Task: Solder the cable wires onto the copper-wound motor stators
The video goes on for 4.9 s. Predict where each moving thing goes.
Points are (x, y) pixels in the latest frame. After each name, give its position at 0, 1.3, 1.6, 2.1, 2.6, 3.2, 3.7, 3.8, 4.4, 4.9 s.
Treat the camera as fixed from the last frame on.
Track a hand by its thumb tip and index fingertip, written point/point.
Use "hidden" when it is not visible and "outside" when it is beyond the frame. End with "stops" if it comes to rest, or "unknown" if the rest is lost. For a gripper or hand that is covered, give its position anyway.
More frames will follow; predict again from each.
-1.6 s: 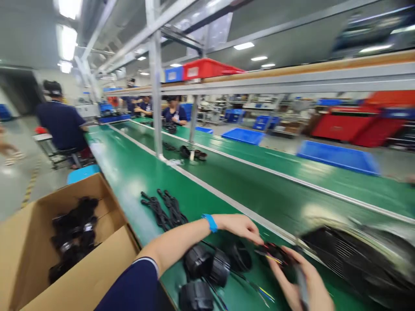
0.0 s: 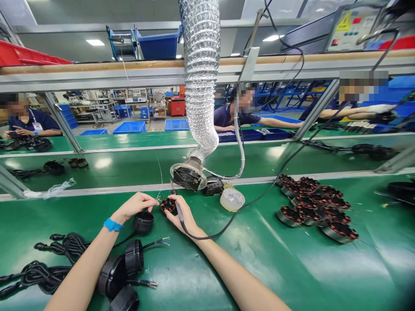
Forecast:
soldering iron: (179, 210) (174, 205) (176, 206) (177, 206) (176, 207) (174, 209) (181, 200) (181, 200) (180, 201) (183, 200)
thin solder wire: (160, 180) (156, 174) (158, 176) (153, 177) (150, 177) (157, 177) (146, 177) stops
left hand: (159, 202)/(153, 213) (162, 204)/(159, 207) (162, 202)/(160, 206) (162, 202)/(160, 206) (162, 202)/(158, 206) (162, 205)/(158, 209) (158, 196)/(154, 200) stops
right hand: (168, 210)/(168, 198) (163, 201)/(165, 193) (162, 201)/(166, 192) (164, 201)/(168, 192) (163, 202)/(167, 194) (164, 203)/(163, 195) (172, 194)/(169, 190) (174, 194)/(168, 194) (172, 194)/(166, 197) (176, 193)/(170, 195)

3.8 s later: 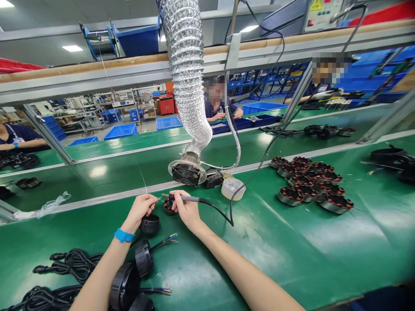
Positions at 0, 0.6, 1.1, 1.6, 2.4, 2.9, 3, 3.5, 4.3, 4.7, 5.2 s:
soldering iron: (184, 198) (182, 199) (185, 198) (183, 199) (183, 199) (173, 202) (172, 202) (173, 203) (187, 202) (185, 202) (188, 202)
thin solder wire: (143, 180) (145, 179) (145, 180) (146, 180) (146, 180) (149, 178) (151, 177) (150, 178) stops
right hand: (175, 192)/(170, 194) (173, 193)/(168, 197) (177, 191)/(172, 195) (174, 194)/(168, 197) (173, 194)/(167, 193) (166, 198)/(160, 188) (166, 200)/(159, 189) (167, 200)/(160, 191) (177, 197)/(172, 201) (175, 199)/(170, 203) (178, 197)/(172, 201)

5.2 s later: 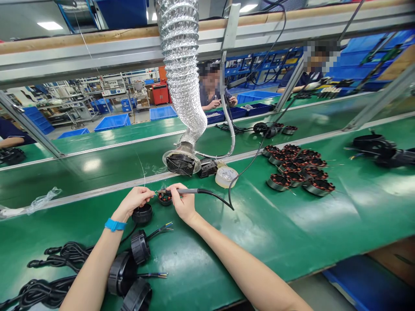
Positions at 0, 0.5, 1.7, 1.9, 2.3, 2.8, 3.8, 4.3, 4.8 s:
soldering iron: (183, 191) (182, 191) (168, 198) (166, 199) (170, 201) (173, 199) (175, 200) (183, 204) (187, 197)
thin solder wire: (143, 171) (142, 170) (150, 172) (150, 171) (152, 174) (147, 172) stops
left hand: (156, 193)/(151, 198) (157, 192)/(151, 198) (162, 199)/(153, 203) (162, 199)/(153, 202) (162, 194)/(153, 201) (160, 192)/(152, 201) stops
right hand: (172, 187)/(167, 191) (172, 187)/(167, 191) (162, 197)/(157, 183) (161, 198)/(155, 186) (162, 200)/(158, 188) (165, 196)/(162, 186) (165, 196)/(165, 184) (172, 198)/(166, 201) (176, 190)/(171, 195)

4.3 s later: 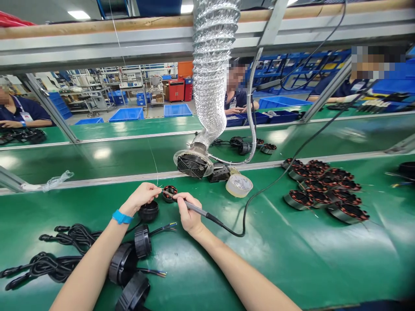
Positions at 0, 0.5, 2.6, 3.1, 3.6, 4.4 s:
soldering iron: (191, 206) (196, 200) hidden hidden hidden (177, 198)
right hand: (180, 198)/(173, 200) (185, 191)/(179, 195) unknown

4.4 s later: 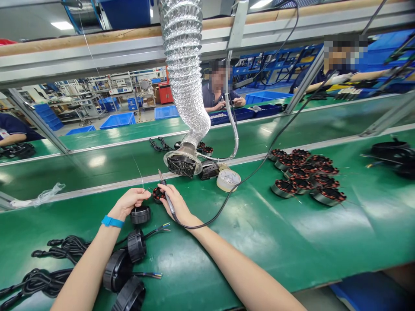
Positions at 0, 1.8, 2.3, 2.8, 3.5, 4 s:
soldering iron: (169, 200) (286, 180) (252, 207) (165, 201) (173, 200) (170, 205)
copper-wound motor stator: (159, 194) (139, 187) stops
black motor cap with cable: (140, 214) hidden (125, 203) stops
right hand: (163, 199)/(157, 185) (288, 187)/(277, 177) (260, 215)/(240, 199) (166, 202)/(156, 194) (171, 211)/(161, 194) (171, 212)/(156, 198)

